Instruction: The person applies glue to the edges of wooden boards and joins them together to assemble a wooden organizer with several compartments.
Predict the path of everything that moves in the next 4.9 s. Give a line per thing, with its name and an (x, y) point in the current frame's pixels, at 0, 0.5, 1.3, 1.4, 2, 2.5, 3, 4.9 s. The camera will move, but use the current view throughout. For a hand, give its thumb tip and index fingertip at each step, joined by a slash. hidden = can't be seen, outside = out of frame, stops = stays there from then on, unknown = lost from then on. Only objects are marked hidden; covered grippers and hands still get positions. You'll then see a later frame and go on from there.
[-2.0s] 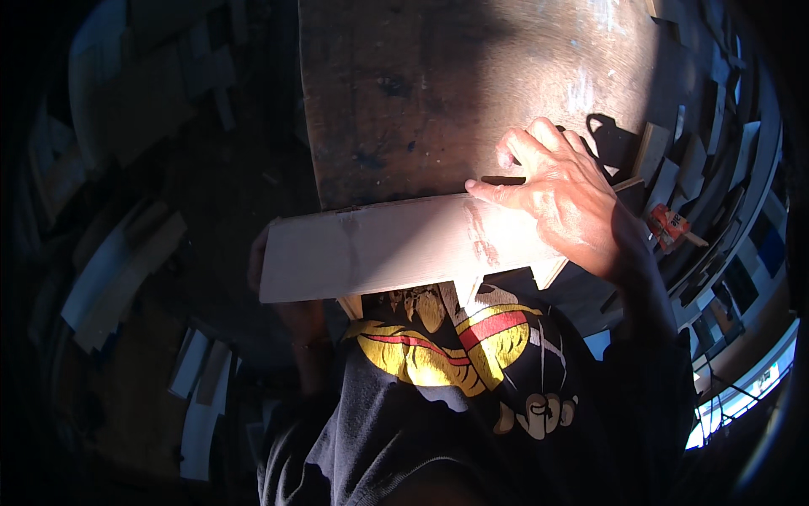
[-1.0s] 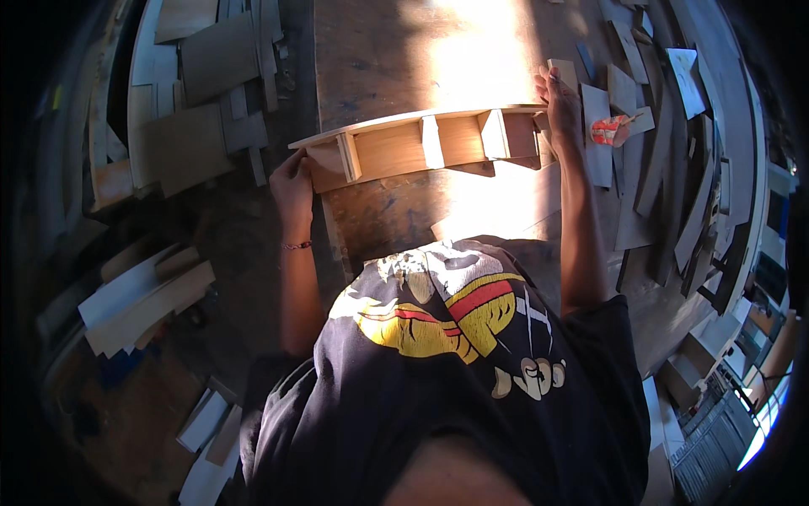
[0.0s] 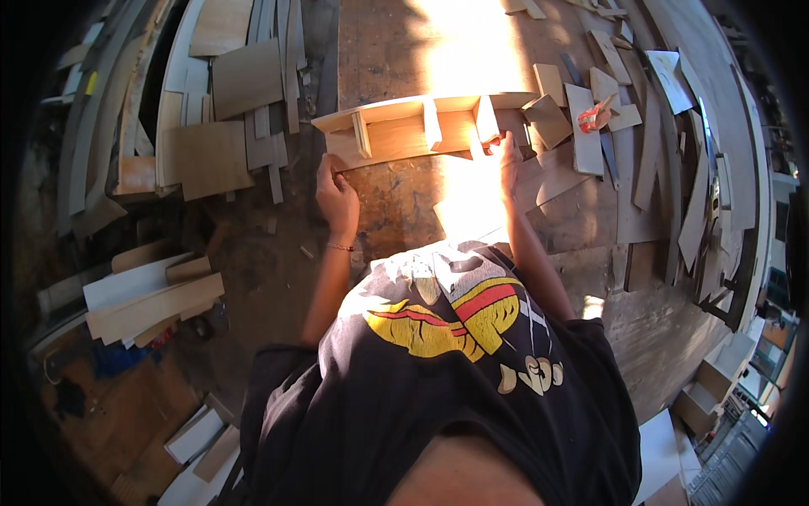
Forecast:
wooden organizer with compartments: (427, 128) (425, 125) (430, 127) (430, 127) (430, 127) (430, 127) (430, 131) (449, 134)
wide plywood board: (516, 192) (516, 192) (516, 192) (516, 192) (516, 192) (516, 192) (516, 192) (557, 249)
left hand: (338, 175)/(327, 155) (340, 179)/(331, 153) (322, 163)/(306, 146) (318, 147)/(299, 130) (423, 112)/(370, 72) (356, 103)/(322, 83) (354, 168)/(356, 150) (481, 245)/(471, 201)
right hand: (474, 140)/(492, 137) (476, 129)/(487, 141) (505, 125)/(521, 119) (513, 110)/(526, 100) (445, 106)/(475, 66) (463, 100)/(491, 72) (429, 137)/(448, 117) (531, 166)/(527, 162)

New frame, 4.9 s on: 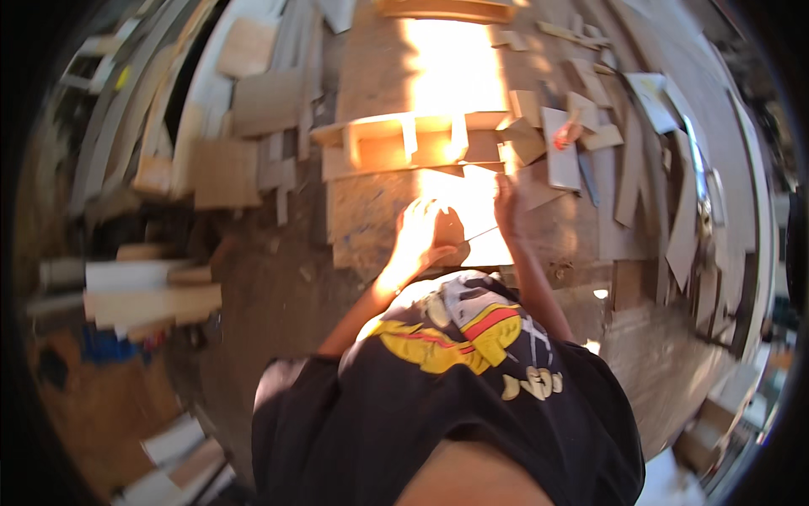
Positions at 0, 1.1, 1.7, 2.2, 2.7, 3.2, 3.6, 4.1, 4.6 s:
wide plywood board: (487, 218) (470, 230) (400, 179) (393, 170) (400, 167) (399, 169) (403, 179) (530, 217) (537, 209)
left hand: (447, 247)/(435, 204) (385, 259)/(362, 247) (316, 202)/(297, 195) (308, 187)/(304, 185) (309, 185)/(309, 188) (304, 182)/(307, 190) (303, 191)/(310, 195) (430, 241)/(423, 224) (491, 229)/(486, 215)
right hand: (496, 177)/(493, 174) (541, 175)/(537, 170) (512, 158)/(513, 143) (506, 163)/(510, 143) (503, 166)/(510, 144) (483, 161)/(502, 146) (485, 164)/(504, 154) (612, 204)/(611, 210) (612, 196)/(635, 196)

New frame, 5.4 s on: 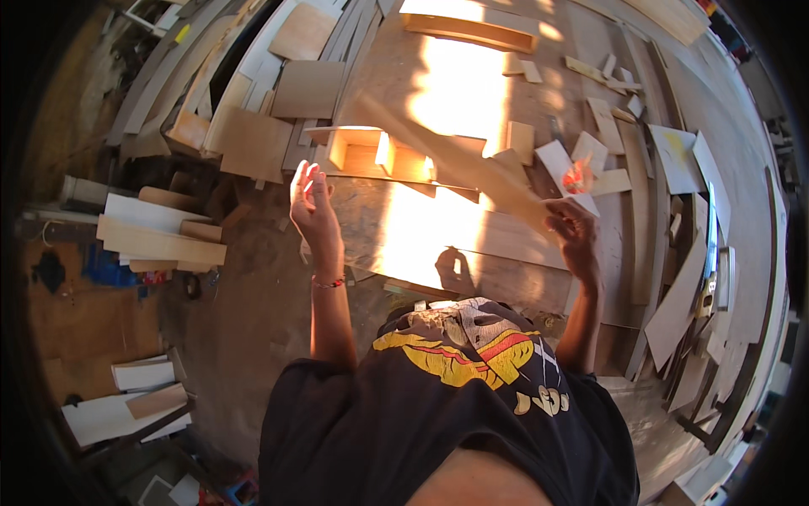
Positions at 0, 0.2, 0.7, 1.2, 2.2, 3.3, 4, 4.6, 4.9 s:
wide plywood board: (496, 235) (496, 235) (496, 235) (496, 235) (496, 235) (496, 235) (518, 248) (437, 188) (387, 134)
narrow plywood strip: (458, 161) (382, 192) (370, 180) (375, 179) (402, 199) (560, 248) (601, 227) stops
left hand: (319, 176)/(310, 164) (293, 186)/(290, 179) (305, 180)/(306, 172) (306, 184)/(309, 173) (311, 198)/(312, 187) (462, 239)/(451, 214) (470, 268)/(483, 212) (380, 213)/(368, 145) (295, 136)/(293, 129)
right hand: (544, 219)/(540, 206) (477, 208)/(470, 199) (458, 189)/(453, 183) (462, 186)/(457, 176) (483, 213)/(507, 199) (651, 263)/(654, 255) (556, 271)/(576, 226) (488, 228)/(492, 152) (442, 178)/(448, 108)

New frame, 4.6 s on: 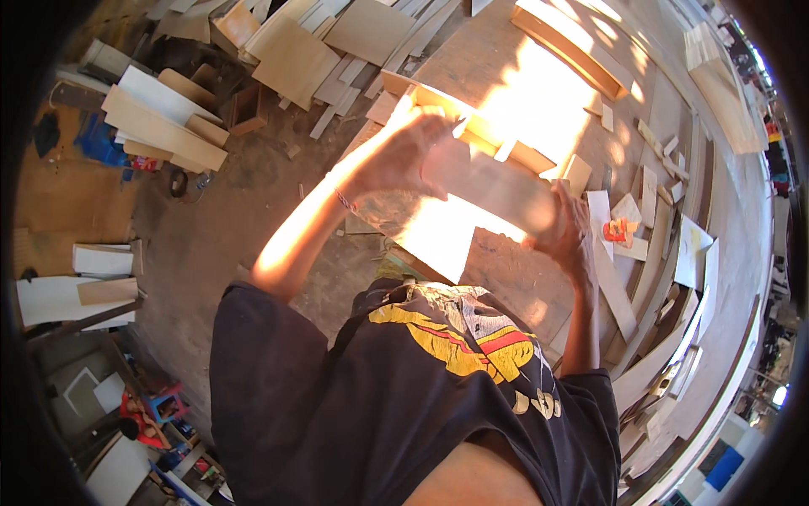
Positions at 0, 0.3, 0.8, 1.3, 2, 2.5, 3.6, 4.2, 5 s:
wide plywood board: (496, 187) (464, 113) (454, 120) (455, 127) (462, 135) stops
left hand: (437, 189)/(459, 118) (369, 70)/(366, 62) (377, 81)/(375, 76) (374, 86)/(379, 76) (366, 84)/(373, 74) (366, 82)/(371, 74) (367, 85)/(374, 76) (372, 77)/(375, 73) (372, 75)/(377, 72)
right hand: (525, 244)/(562, 180) (501, 179)/(537, 118) (490, 179)/(522, 124) (482, 182)/(517, 128) (553, 179)/(559, 181) (550, 175)/(557, 174) (549, 177)/(556, 176) (553, 171)/(557, 176) (553, 171)/(557, 173)

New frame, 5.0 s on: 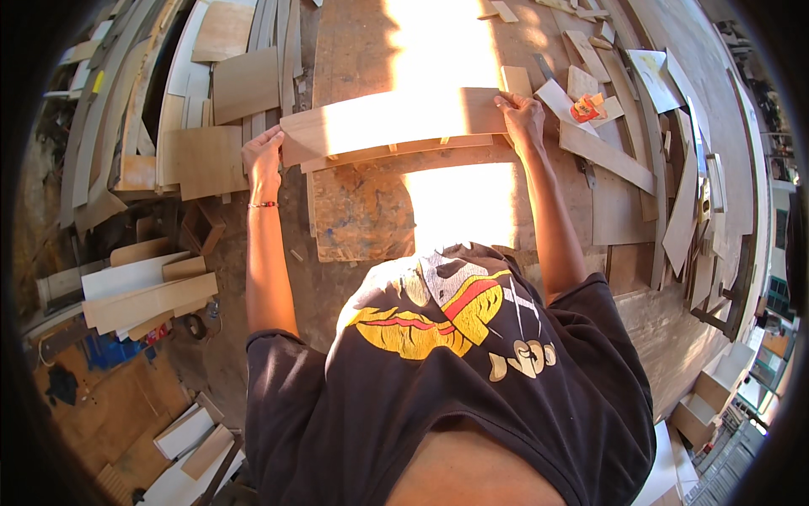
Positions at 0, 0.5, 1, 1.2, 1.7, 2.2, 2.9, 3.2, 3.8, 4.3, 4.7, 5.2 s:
wide plywood board: (393, 118) (395, 116) (392, 117) (392, 117) (392, 117) (393, 109) (491, 197) (512, 188) (564, 179) stops
left hand: (279, 130)/(280, 124) (287, 129)/(288, 123) (283, 129)/(287, 123) (282, 129)/(285, 123) (282, 131)/(282, 125) (274, 132)/(268, 123) (396, 220)/(395, 209) (432, 210)/(432, 204) (500, 173)/(494, 167) (511, 176)/(501, 173) (519, 165)/(511, 160) (515, 156)/(512, 154)
right hand: (496, 96)/(500, 94) (502, 97)/(507, 93) (501, 97)/(505, 95) (499, 96)/(503, 96) (498, 98)/(502, 99) (504, 92)/(507, 90) (575, 150)/(574, 157) (580, 146)/(582, 152) (520, 182)/(518, 172) (518, 194)/(524, 191) (524, 179)/(530, 174) (524, 160)/(528, 160)

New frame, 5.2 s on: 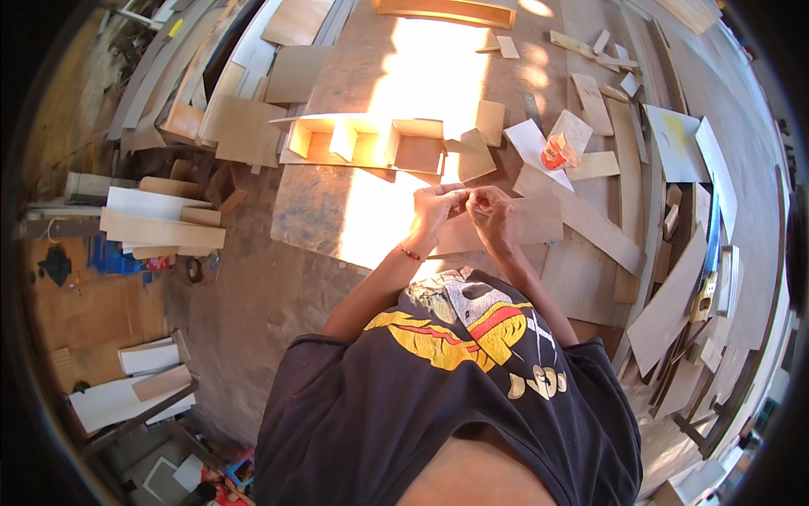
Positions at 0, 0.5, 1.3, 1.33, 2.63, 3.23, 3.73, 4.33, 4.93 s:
orange plastic glue cup: (556, 154) (556, 154) (556, 154) (556, 154) (524, 154) (523, 160) (490, 154) (524, 135) (520, 130)
small wooden glue stick: (561, 139) (561, 139) (561, 139) (561, 139) (552, 150) (534, 163) (537, 165) (540, 137) (545, 153)
left hand: (463, 190)/(464, 188) (468, 186)/(466, 183) (464, 193)/(468, 189) (463, 193)/(468, 188) (535, 168)/(525, 130) (525, 169)/(518, 134) (508, 165)/(482, 131) (530, 148)/(518, 123) (524, 138)/(505, 120)
right hand: (472, 197)/(475, 197) (469, 197)/(476, 192) (482, 194)/(487, 185) (486, 191)/(491, 182) (553, 161)/(557, 153) (542, 169)/(541, 163) (570, 173)/(563, 175) (556, 180)/(552, 171) (534, 181)/(534, 175)

